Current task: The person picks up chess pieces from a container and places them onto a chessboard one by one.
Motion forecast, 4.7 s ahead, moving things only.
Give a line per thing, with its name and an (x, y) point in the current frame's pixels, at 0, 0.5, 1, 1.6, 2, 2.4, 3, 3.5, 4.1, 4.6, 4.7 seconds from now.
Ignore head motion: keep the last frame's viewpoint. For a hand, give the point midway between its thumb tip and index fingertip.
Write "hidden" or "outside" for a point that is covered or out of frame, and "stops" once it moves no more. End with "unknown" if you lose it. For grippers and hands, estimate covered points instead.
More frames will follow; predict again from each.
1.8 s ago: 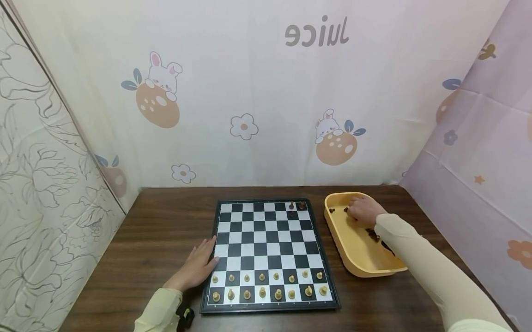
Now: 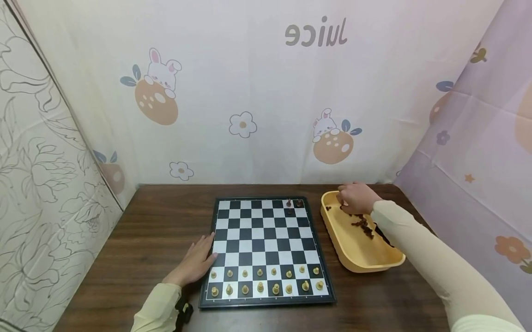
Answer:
dark brown chess pawn: (344, 203) (334, 200) (314, 199) (302, 205) (302, 210) stops
right hand: (352, 207) (342, 200) (323, 198) (310, 207) (311, 211) (311, 212) (317, 201) (333, 193) (346, 198) (352, 209) (355, 211)

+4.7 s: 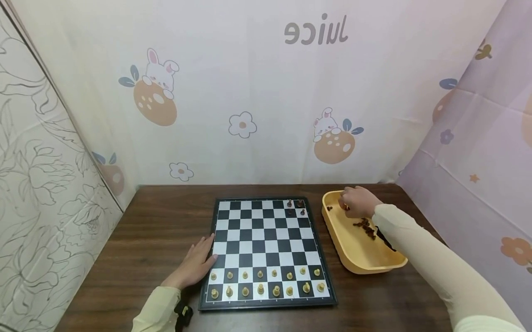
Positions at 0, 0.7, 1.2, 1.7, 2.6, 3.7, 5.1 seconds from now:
dark brown chess pawn: hidden hidden hidden (349, 222) (347, 208) (315, 201) (280, 210)
right hand: (357, 212) (365, 222) (364, 225) (362, 223) (360, 211) (326, 199) (289, 212)

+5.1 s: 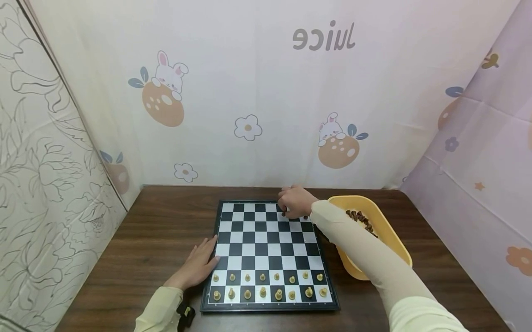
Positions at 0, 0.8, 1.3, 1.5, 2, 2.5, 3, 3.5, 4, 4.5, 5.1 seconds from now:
right hand: (293, 215) (292, 215) (308, 209) (314, 208) (326, 205) (339, 209) (356, 213) (366, 216) (370, 216) (364, 217) (363, 217)

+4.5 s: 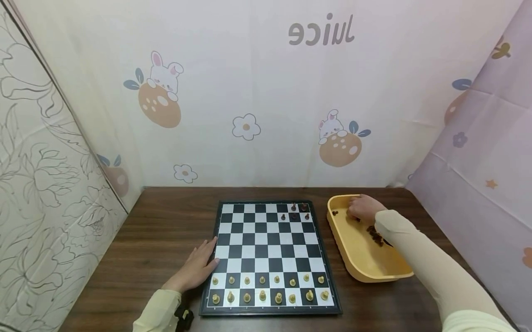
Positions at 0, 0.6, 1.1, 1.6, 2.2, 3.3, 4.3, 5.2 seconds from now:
tall dark brown chess king: hidden hidden (351, 213) (351, 211) (345, 206) (312, 197) (282, 197) (271, 206)
right hand: (367, 217) (366, 217) (365, 214) (364, 211) (357, 206) (323, 196) (293, 198) (282, 206)

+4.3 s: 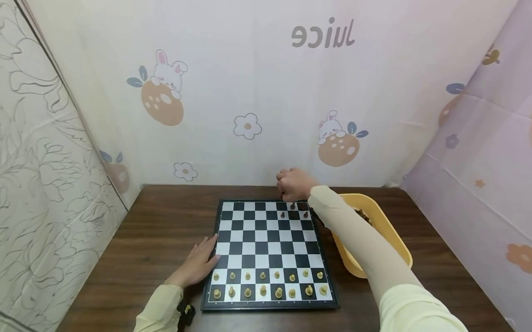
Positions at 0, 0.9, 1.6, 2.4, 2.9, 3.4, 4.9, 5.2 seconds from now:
tall dark brown chess king: (283, 195) (271, 203) stops
right hand: (293, 196) (281, 204) (292, 193) (334, 189) (350, 202) (362, 212) stops

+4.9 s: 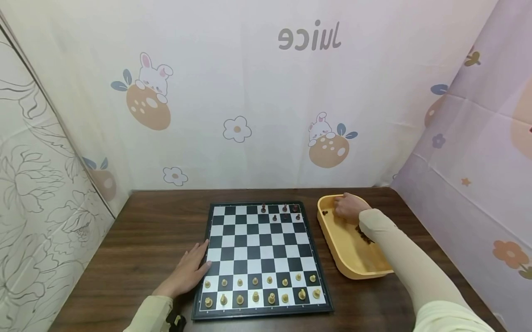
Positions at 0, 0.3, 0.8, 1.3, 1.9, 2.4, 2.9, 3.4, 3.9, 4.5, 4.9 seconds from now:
dark brown chess bishop: hidden hidden hidden (342, 206) (337, 199) (323, 192) (300, 191) (284, 196) (275, 204) stops
right hand: (352, 216) (352, 214) (351, 211) (351, 205) (347, 199) (333, 192) (307, 190) (292, 195) (283, 203) stops

